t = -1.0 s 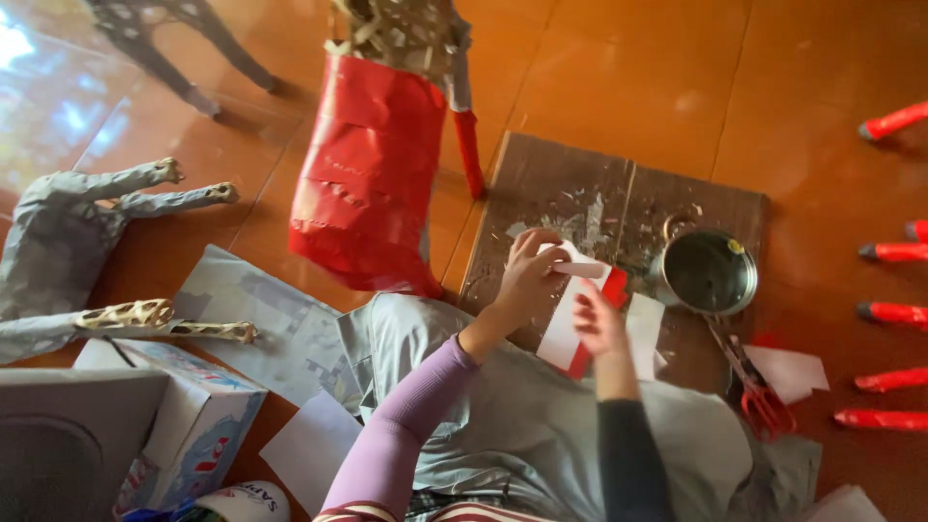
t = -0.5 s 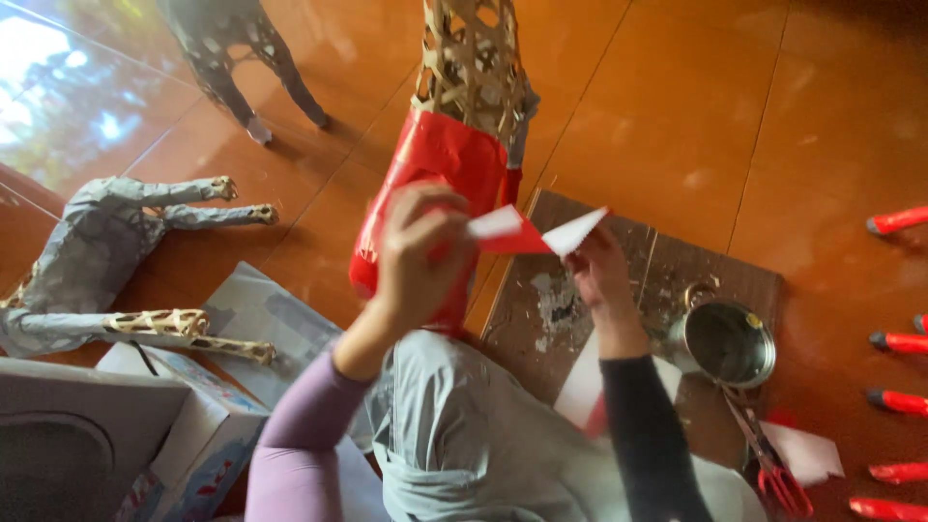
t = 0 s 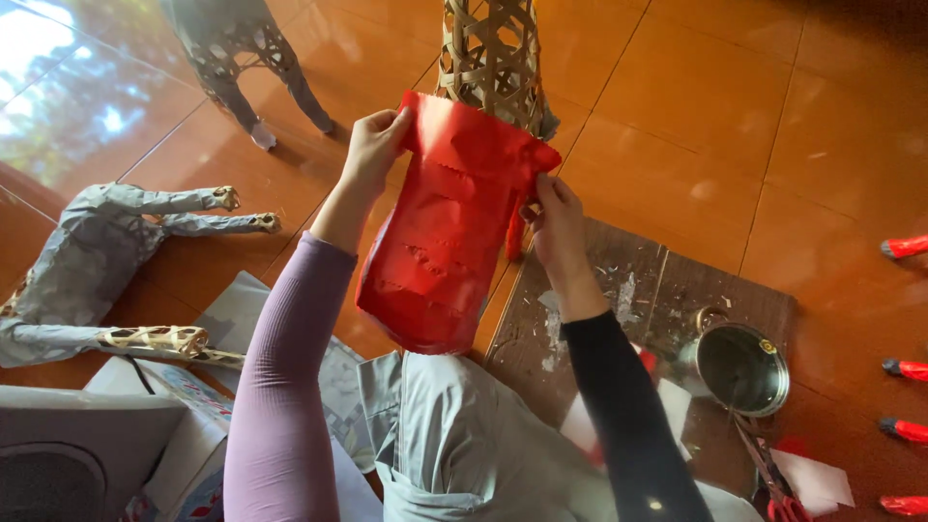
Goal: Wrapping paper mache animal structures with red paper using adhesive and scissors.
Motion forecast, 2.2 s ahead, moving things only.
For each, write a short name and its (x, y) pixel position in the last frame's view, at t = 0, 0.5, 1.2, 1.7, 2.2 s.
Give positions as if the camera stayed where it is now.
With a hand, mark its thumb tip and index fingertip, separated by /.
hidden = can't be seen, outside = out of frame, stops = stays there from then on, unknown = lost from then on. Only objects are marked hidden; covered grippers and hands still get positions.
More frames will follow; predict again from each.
red paper strip with white back: (476, 138) (479, 143) (475, 145) (483, 145) (495, 205)
woven bamboo animal frame partly covered in red paper: (458, 188) (458, 188) (462, 187) (469, 189) (503, 233)
left hand: (408, 109)/(417, 128) (415, 103)/(424, 121) (419, 104)/(424, 123) (434, 107)/(439, 118) (438, 146)/(453, 136)
right hand: (545, 179)/(536, 182) (556, 161)/(539, 168) (552, 164)/(528, 175) (548, 154)/(514, 156) (578, 186)/(540, 165)

